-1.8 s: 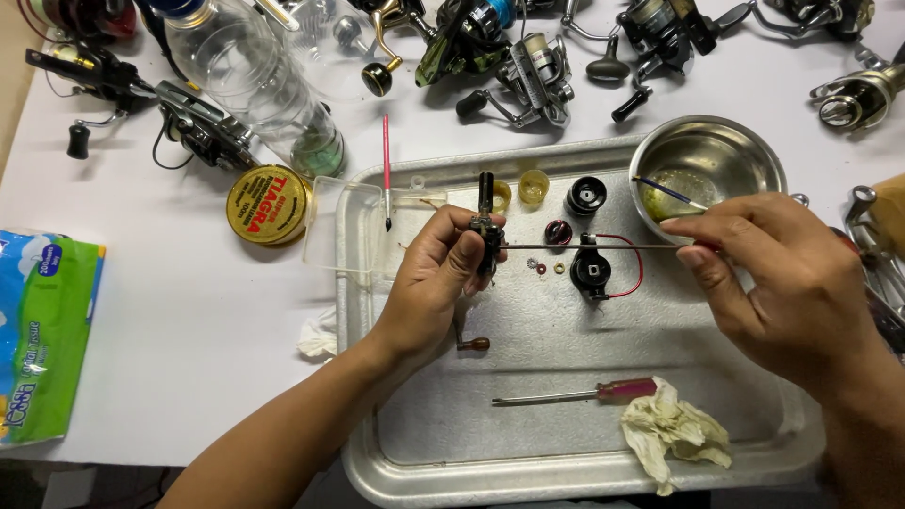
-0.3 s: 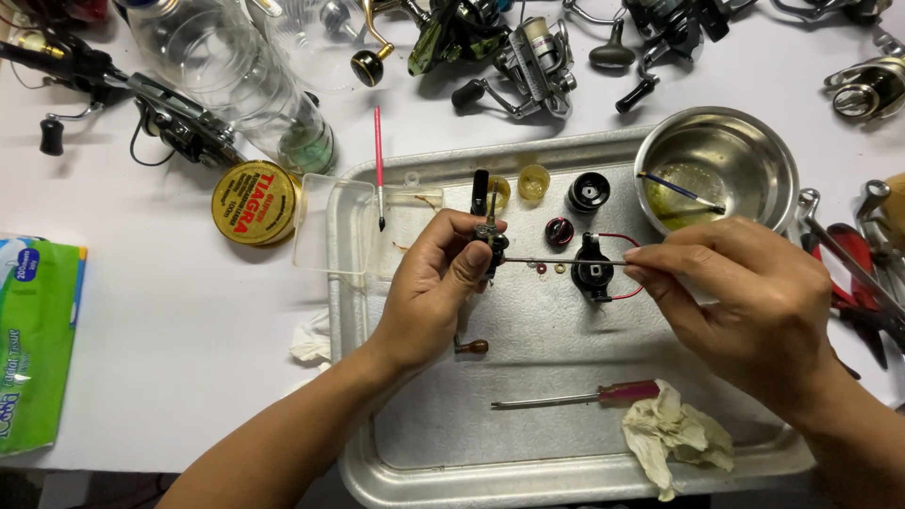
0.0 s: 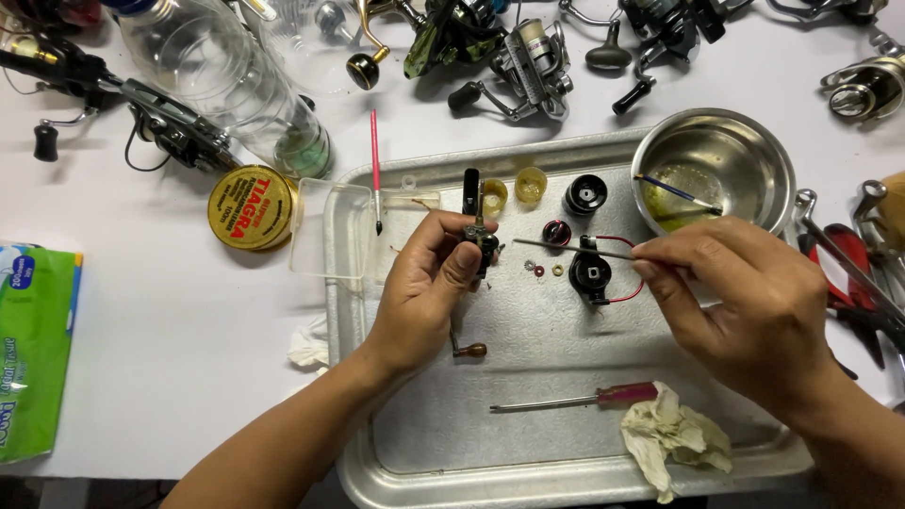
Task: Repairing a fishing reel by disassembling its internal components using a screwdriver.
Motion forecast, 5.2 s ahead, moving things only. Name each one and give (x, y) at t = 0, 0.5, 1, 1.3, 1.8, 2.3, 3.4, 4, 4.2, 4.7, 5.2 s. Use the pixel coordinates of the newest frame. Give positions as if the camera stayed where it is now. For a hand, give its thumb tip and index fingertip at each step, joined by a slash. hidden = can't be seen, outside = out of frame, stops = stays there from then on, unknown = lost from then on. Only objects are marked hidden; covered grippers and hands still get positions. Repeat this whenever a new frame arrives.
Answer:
black fishing reel body: (479, 246) (450, 243) (447, 239) (453, 234) (472, 240) (470, 251) (476, 255) (479, 258) stops
long thin screwdriver with red and clear handle: (622, 256) (833, 253) (808, 298) (821, 313) (838, 299) (607, 256) (597, 263) (598, 263) (591, 263) (586, 265) (583, 273)
left hand: (472, 248)/(489, 232) (437, 252)/(464, 227) (432, 250)/(460, 224) (439, 241)/(467, 220) (458, 243)/(484, 226) (460, 253)/(465, 236) (467, 257)/(465, 242) (476, 264)/(474, 246) (481, 267)/(479, 246) stops
right hand: (640, 258)/(644, 254) (790, 276)/(808, 282) (801, 324)/(817, 315) (806, 331)/(823, 329) (816, 349)/(851, 318) (626, 255)/(623, 251) (612, 259)/(615, 261) (612, 257)/(619, 252) (606, 262)/(602, 256) (600, 264)/(593, 254) (594, 273)/(595, 266)

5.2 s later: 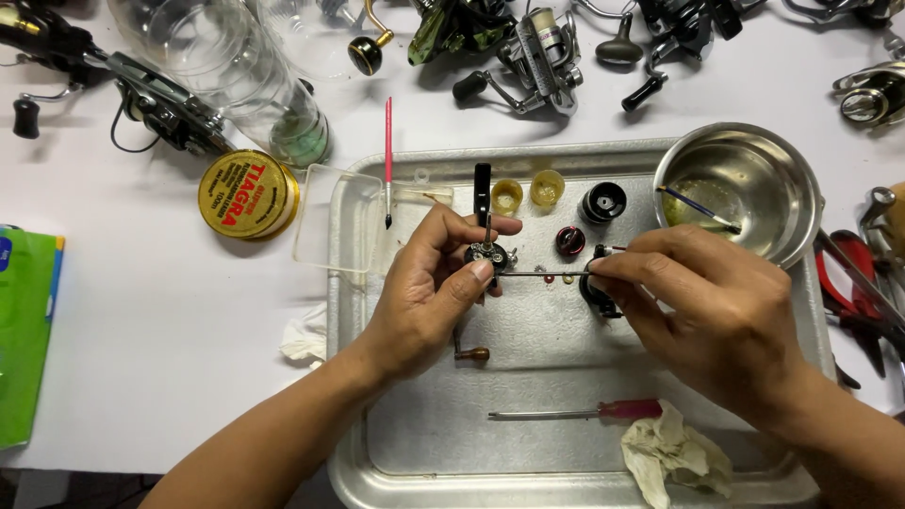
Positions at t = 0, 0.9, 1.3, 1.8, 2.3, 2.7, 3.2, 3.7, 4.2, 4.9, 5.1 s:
black fishing reel body: (486, 262) (516, 278) (536, 297) (537, 296) (479, 253) (446, 240) (449, 239) (442, 236) (436, 232) (435, 247) (434, 250)
long thin screwdriver with red and clear handle: (590, 274) (596, 265) (615, 270) (604, 265) (595, 255) (578, 262) (671, 289) (735, 297) (718, 297) (675, 313) (700, 296)
tiny dark screw: hidden hidden hidden hidden (537, 291) (503, 310) stops
left hand: (487, 267)/(485, 248) (510, 291)/(502, 264) (540, 324)/(527, 283) (548, 328)/(532, 282) (483, 266)/(476, 237) (437, 242)/(444, 223) (424, 224)/(450, 220) (412, 217)/(450, 219) (396, 207)/(461, 218) (387, 206)/(467, 244) (389, 206)/(464, 250)
right hand: (601, 274)/(602, 267) (606, 287)/(589, 278) (562, 319)/(563, 311) (553, 309)/(559, 308) (544, 296)/(549, 294) (540, 292)/(542, 294) (646, 311)/(633, 330) (723, 304)/(667, 318) (726, 333)/(694, 300) (734, 346)/(700, 304) (759, 338)/(737, 301)

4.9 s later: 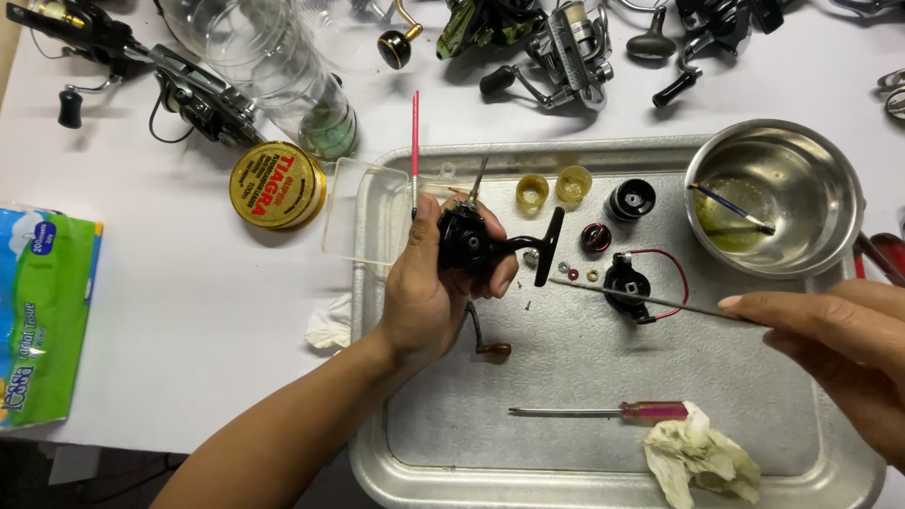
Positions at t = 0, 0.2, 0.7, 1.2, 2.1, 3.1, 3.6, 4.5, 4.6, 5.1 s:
black fishing reel body: (465, 239) (464, 242) (472, 254) (489, 259) (509, 246) (512, 245) (513, 248) (518, 249) stops
long thin screwdriver with red and clear handle: (707, 312) (733, 296) (728, 311) (717, 318) (726, 307) (736, 303) (734, 306) (731, 311) (733, 315) (687, 312)
left hand: (419, 197)/(497, 237) (422, 197)/(494, 243) (435, 204)/(496, 252) (462, 225)/(515, 255) (490, 239)/(536, 233) (489, 243)/(522, 228) (492, 243)/(522, 227) (499, 248)/(531, 229) (500, 248)/(533, 229) (504, 256)/(536, 231)
right hand: (769, 348)/(733, 304) (795, 340)/(772, 302) (794, 353)/(772, 311) (774, 367)/(753, 313) (772, 346)/(756, 305) (782, 327)/(750, 297) (792, 331)/(761, 304) (767, 344)/(753, 304) (767, 339)/(756, 305) (726, 344)/(679, 308)

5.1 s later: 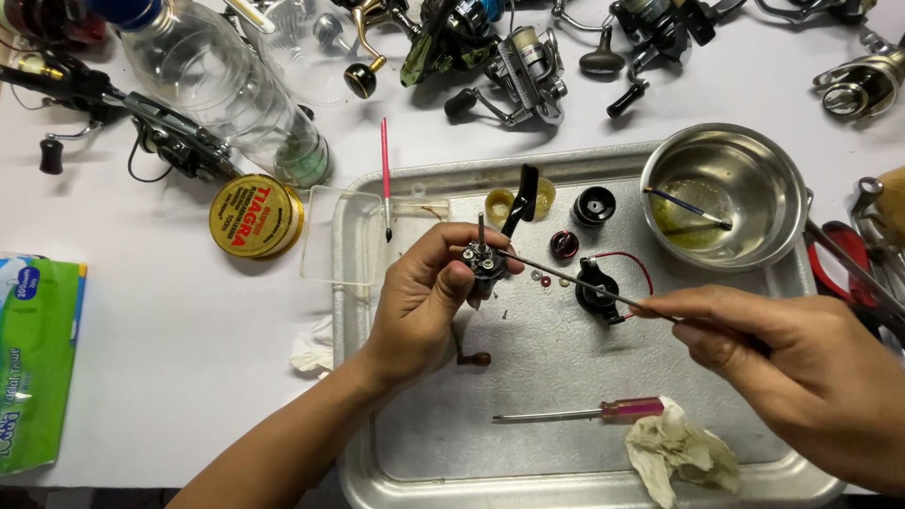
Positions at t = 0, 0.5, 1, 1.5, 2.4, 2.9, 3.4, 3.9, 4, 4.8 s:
black fishing reel body: (485, 266) (492, 268) (461, 263) (444, 309) (450, 307) (455, 301) (456, 302) (456, 300) (455, 299) (447, 289)
long thin screwdriver with red and clear handle: (651, 310) (649, 295) (640, 307) (634, 338) (596, 339) (621, 324) (640, 317) (638, 308) (641, 301) (633, 296)
left hand: (465, 269)/(500, 242) (477, 268)/(510, 241) (438, 228)/(475, 239) (446, 243)/(468, 283) (460, 240)/(466, 281) (462, 240)/(468, 274) (457, 236)/(469, 272) (459, 237)/(468, 272) (458, 233)/(466, 272) (450, 228)/(460, 264)
right hand: (689, 338)/(643, 306) (702, 324)/(652, 274) (670, 342)/(635, 292) (669, 359)/(623, 326) (662, 375)/(617, 334) (656, 352)/(640, 333) (669, 330)/(657, 320) (660, 321)/(662, 315) (658, 314)/(671, 298) (659, 307)/(655, 292)

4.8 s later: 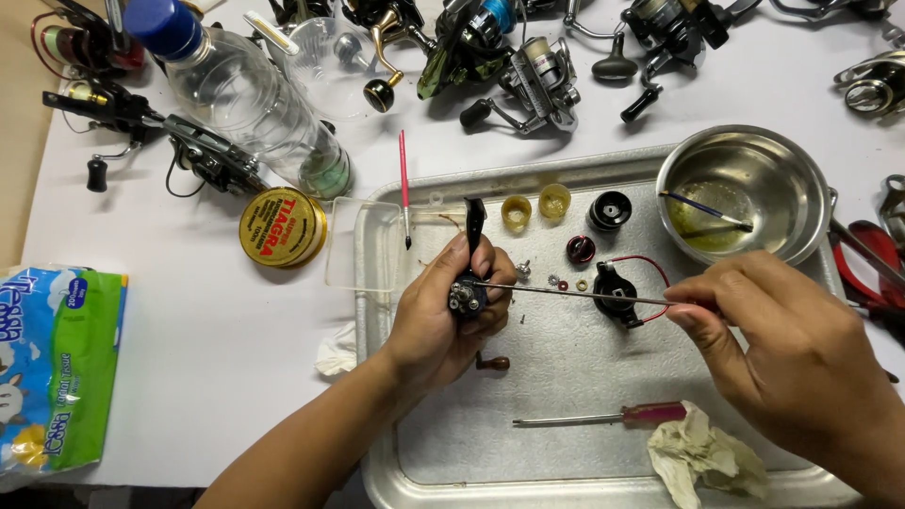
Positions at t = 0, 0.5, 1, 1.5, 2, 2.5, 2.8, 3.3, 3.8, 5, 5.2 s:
black fishing reel body: (467, 296) (468, 296) (474, 301) (441, 280) (456, 288) (461, 294) (463, 295) (469, 300) stops
long thin screwdriver with red and clear handle: (651, 301) (636, 300) (615, 362) (631, 366) (637, 306) (611, 301) (608, 299) (612, 293) (605, 291) (594, 307) (599, 307)
left hand: (468, 237)/(479, 272) (469, 237)/(478, 271) (476, 243)/(484, 276) (443, 228)/(454, 258) (456, 229)/(469, 266) (464, 234)/(475, 272) (466, 236)/(476, 270) (469, 239)/(480, 272) stops
right hand: (677, 312)/(673, 297) (664, 307)/(649, 291) (603, 342)/(614, 323) (647, 369)/(668, 374) (670, 321)/(646, 301) (626, 309)/(613, 300) (624, 308)/(613, 296) (624, 291)/(629, 289) (613, 289)/(621, 289) (593, 307)/(604, 310) (598, 309)/(608, 310)

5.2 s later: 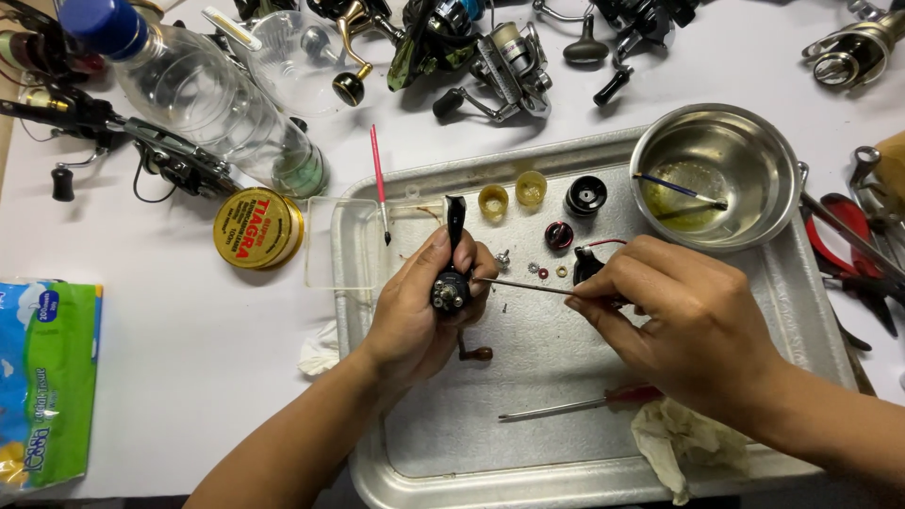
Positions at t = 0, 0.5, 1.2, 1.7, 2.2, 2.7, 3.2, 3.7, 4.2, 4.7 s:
black fishing reel body: (450, 291) (449, 302) (427, 279) (434, 282) (472, 286) (478, 299) (487, 305) (490, 308) (494, 298) (484, 283)
long thin screwdriver with red and clear handle: (574, 293) (598, 297) (657, 273) (640, 368) (655, 397) (673, 424) (687, 340) (667, 331) (661, 313) (640, 290)
left hand: (448, 231)/(460, 266) (450, 244)/(457, 279) (429, 240)/(441, 251) (428, 250)/(443, 255) (453, 255)/(483, 230) (466, 267)/(488, 247) (476, 278)/(504, 267) (483, 287)/(507, 272) (484, 289)/(500, 272) (478, 263)/(494, 246)
right hand: (573, 295)/(583, 295) (604, 304)/(614, 302) (652, 256)/(633, 279) (629, 387)/(621, 413) (652, 411)/(654, 451) (690, 457)/(643, 448) (752, 368)/(695, 332) (718, 344)/(667, 318) (688, 328)/(650, 306) (670, 309)/(650, 276)

